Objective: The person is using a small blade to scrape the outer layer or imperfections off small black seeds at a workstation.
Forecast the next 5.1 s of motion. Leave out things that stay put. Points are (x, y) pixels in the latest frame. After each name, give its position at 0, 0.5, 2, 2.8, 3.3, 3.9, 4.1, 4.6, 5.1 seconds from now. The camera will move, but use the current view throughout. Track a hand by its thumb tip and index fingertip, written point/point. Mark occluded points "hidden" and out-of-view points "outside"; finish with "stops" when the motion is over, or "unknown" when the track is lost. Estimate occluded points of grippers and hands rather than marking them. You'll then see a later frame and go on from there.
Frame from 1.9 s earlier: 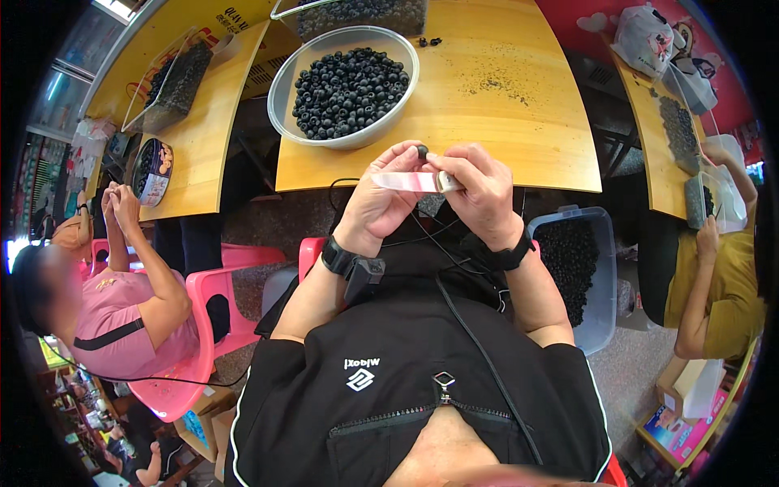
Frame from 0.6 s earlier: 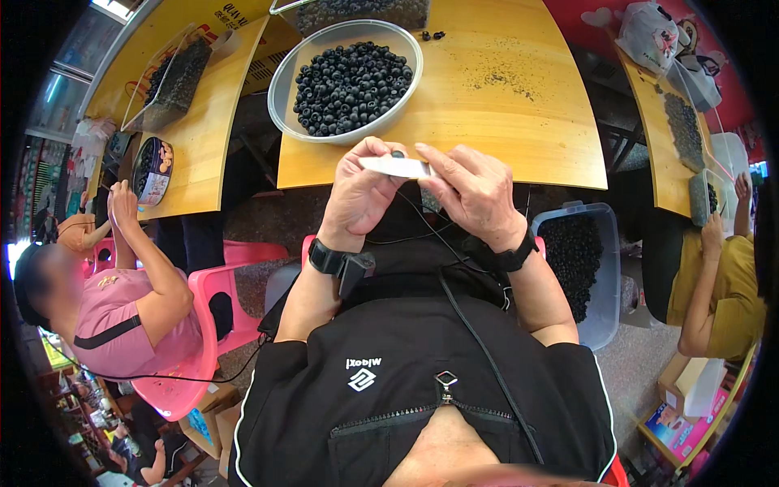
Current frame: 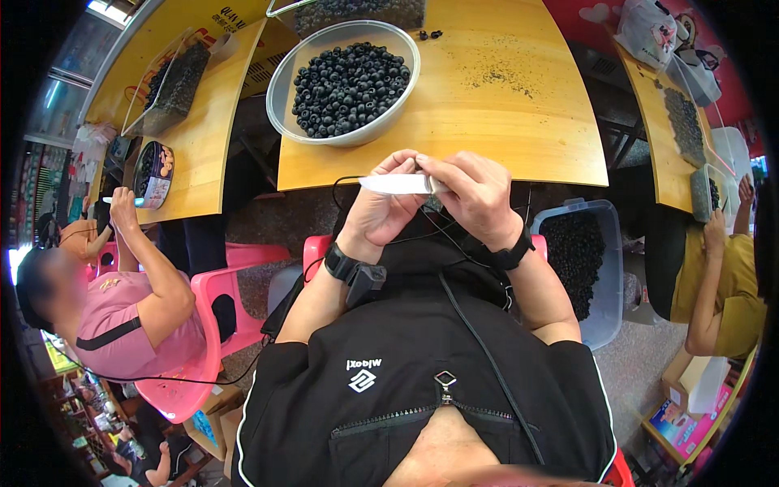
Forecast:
small knife with pale handle: (416, 184) (422, 177) (414, 175) (470, 107) (452, 115) (420, 119) (459, 118) (459, 166) (434, 195)
small black seed: (417, 162) (417, 158) (403, 161) (346, 148) (332, 146) (316, 143) (366, 180) (413, 191) hidden
small black seed: hidden hidden hidden hidden hidden (346, 108) (392, 148) (440, 168) (433, 166)
left hand: (405, 160)/(412, 153) (403, 161)/(406, 154) (383, 164)/(394, 152) (329, 128)/(348, 118) (321, 98)/(320, 85) (334, 111)/(356, 95) (376, 150)/(403, 136) (428, 160)/(437, 164) (421, 162)/(432, 154)
right hand: (436, 180)/(425, 157) (436, 173)/(433, 161) (423, 185)/(422, 150) (475, 122)/(463, 115) (461, 131)/(450, 120) (433, 119)/(415, 134) (456, 137)/(442, 144) (452, 178)/(450, 155) (450, 184)/(447, 171)

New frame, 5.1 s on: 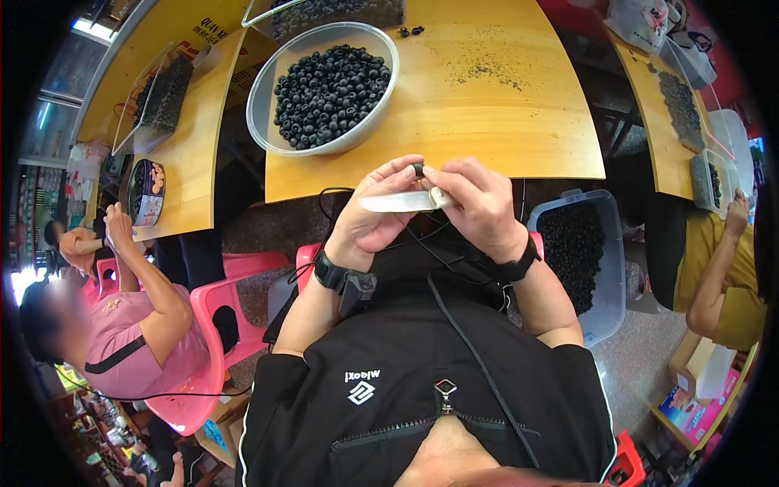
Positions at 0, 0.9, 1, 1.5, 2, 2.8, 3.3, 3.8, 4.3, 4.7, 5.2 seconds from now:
small knife with pale handle: (420, 201) (415, 183) (415, 183) (422, 187) (421, 204) (427, 196) (430, 198) (412, 190) (405, 190) (405, 187) (440, 143)
small black seed: (419, 169) (405, 169) (405, 170) (402, 170) (421, 172) (423, 179) (421, 178) (396, 168) (399, 174) (394, 174) (385, 179)
left hand: (406, 166)/(417, 157) (386, 169)/(400, 164) (387, 171)/(399, 166) (389, 169)/(398, 168) (406, 173)/(413, 169) (403, 171)/(417, 171) (409, 177)/(416, 169) (380, 168)/(391, 158) (382, 175)/(391, 164) (380, 178)/(388, 165) (378, 184)/(386, 162)
right hand: (437, 188)/(432, 175) (428, 196)/(426, 151) (429, 196)/(426, 151) (431, 192)/(426, 159) (441, 190)/(431, 172) (440, 188)/(423, 171) (438, 189)/(427, 170) (428, 207)/(418, 166) (427, 200)/(416, 160) (425, 196)/(416, 157) (457, 153)/(453, 128)

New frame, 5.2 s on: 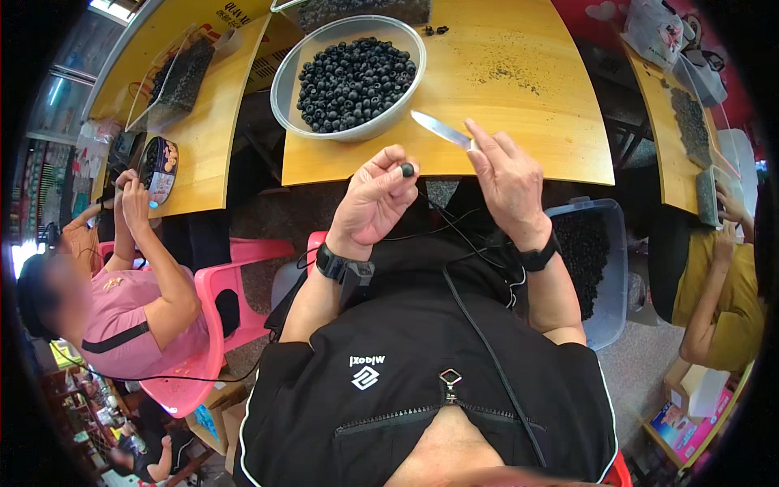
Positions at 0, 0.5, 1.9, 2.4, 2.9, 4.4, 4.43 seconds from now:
small knife with pale handle: (460, 139) (477, 123) (466, 131) (472, 122) (464, 167) (440, 171) (440, 171)
small black seed: (407, 169) (367, 167) hidden hidden hidden hidden hidden
small black seed: hidden hidden hidden (390, 109) (441, 154) (430, 155) (430, 155)
left hand: (399, 173)/(407, 153) (356, 156)/(371, 154) (354, 103)/(354, 87) (381, 100)/(395, 97) (433, 156)/(442, 147) (407, 156)/(424, 144) (407, 156)/(424, 144)
right hand: (476, 150)/(474, 126) (493, 136)/(490, 117) (482, 142)/(480, 124) (487, 142)/(478, 126) (460, 173)/(454, 149) (448, 184)/(450, 144) (448, 183)/(450, 144)

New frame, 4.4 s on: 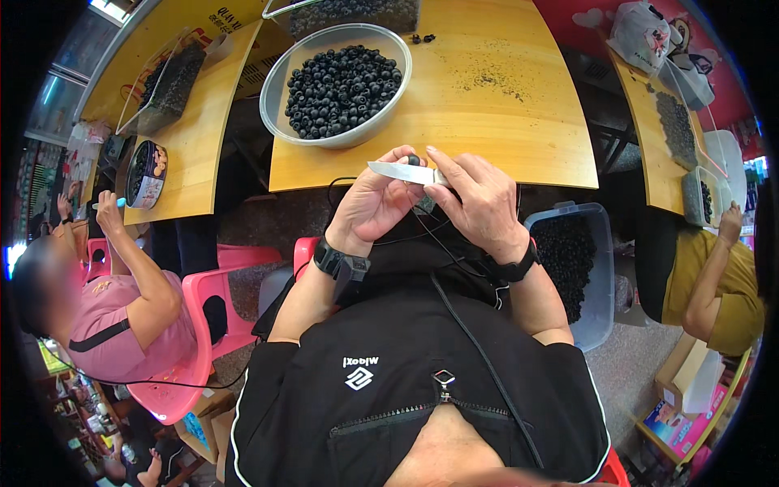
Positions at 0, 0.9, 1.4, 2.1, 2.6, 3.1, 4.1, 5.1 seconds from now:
small knife with pale handle: (424, 175) (421, 185) (426, 197) (471, 151) (463, 146) (461, 149) (436, 190) (432, 161)
small black seed: (414, 159) (426, 170) (429, 168) (421, 175) (335, 85) (427, 140) (426, 152) hidden
left hand: (392, 161)/(409, 149) (413, 165)/(427, 155) (414, 169)/(424, 165) (410, 172)/(423, 165) (325, 81)/(338, 76) (412, 131)/(428, 127) (412, 152)/(425, 146) (397, 162)/(407, 149)
right hand: (431, 187)/(434, 149) (437, 184)/(433, 160) (440, 182)/(442, 174) (459, 153)/(462, 153) (457, 150)/(462, 151) (458, 156)/(461, 148) (447, 182)/(448, 161) (451, 166)/(452, 137)

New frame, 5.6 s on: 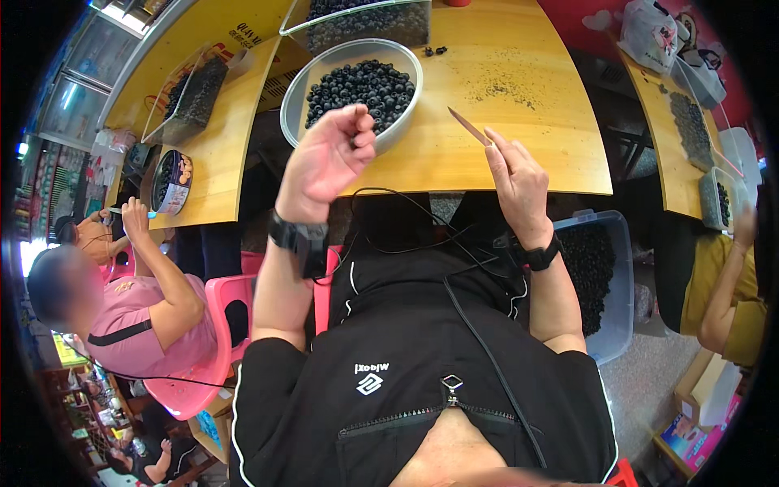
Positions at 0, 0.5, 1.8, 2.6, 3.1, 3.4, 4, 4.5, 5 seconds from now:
small knife with pale handle: (481, 136) (471, 143) (449, 210) (432, 189) (491, 135) (454, 175) (445, 185) (442, 198) (436, 208)
small black seed: hidden hidden (450, 176) (428, 174) (425, 189) (430, 177) (442, 174) (439, 182) (430, 174)
left hand: (349, 110)/(364, 112) (375, 115)/(370, 108) (438, 174)/(448, 168) (409, 174)/(424, 163) (412, 183)/(414, 168) (419, 178)/(430, 160) (427, 181)/(431, 170) (421, 177)/(438, 172) (419, 176)/(427, 168)
right hand: (491, 148)/(491, 132) (482, 152)/(483, 137) (466, 194)/(462, 177) (445, 199)/(446, 166) (500, 148)/(501, 133) (460, 180)/(461, 156) (457, 190)/(452, 170) (455, 194)/(446, 174) (451, 199)/(448, 182)

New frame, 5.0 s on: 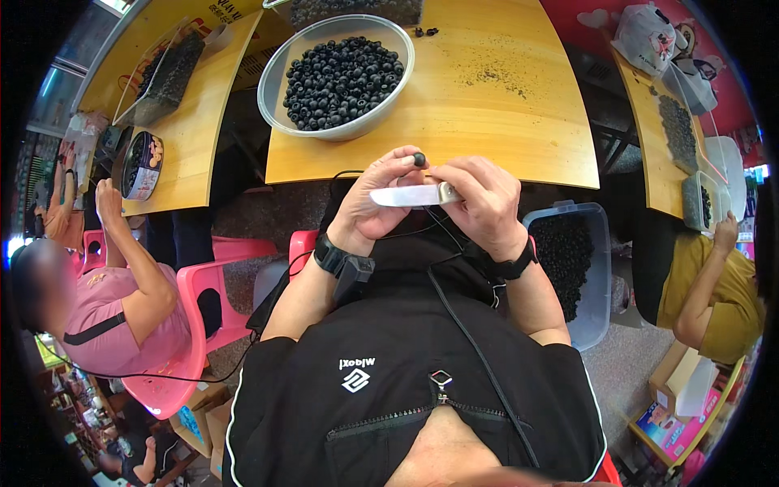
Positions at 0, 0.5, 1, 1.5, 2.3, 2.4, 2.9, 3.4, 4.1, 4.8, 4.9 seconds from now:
small knife with pale handle: (425, 195) (417, 178) (440, 151) (459, 127) (452, 125) (467, 128) (460, 128) (473, 120) (470, 120) (464, 150) (460, 160)
small black seed: (419, 158) (411, 161) (410, 162) (400, 164) hidden hidden hidden hidden hidden hidden hidden
left hand: (407, 160)/(415, 151) (393, 157)/(405, 152) (396, 166)/(395, 155) (394, 167)/(402, 145) outside outside unknown
right hand: (441, 186)/(440, 168) (431, 190)/(429, 155) unknown

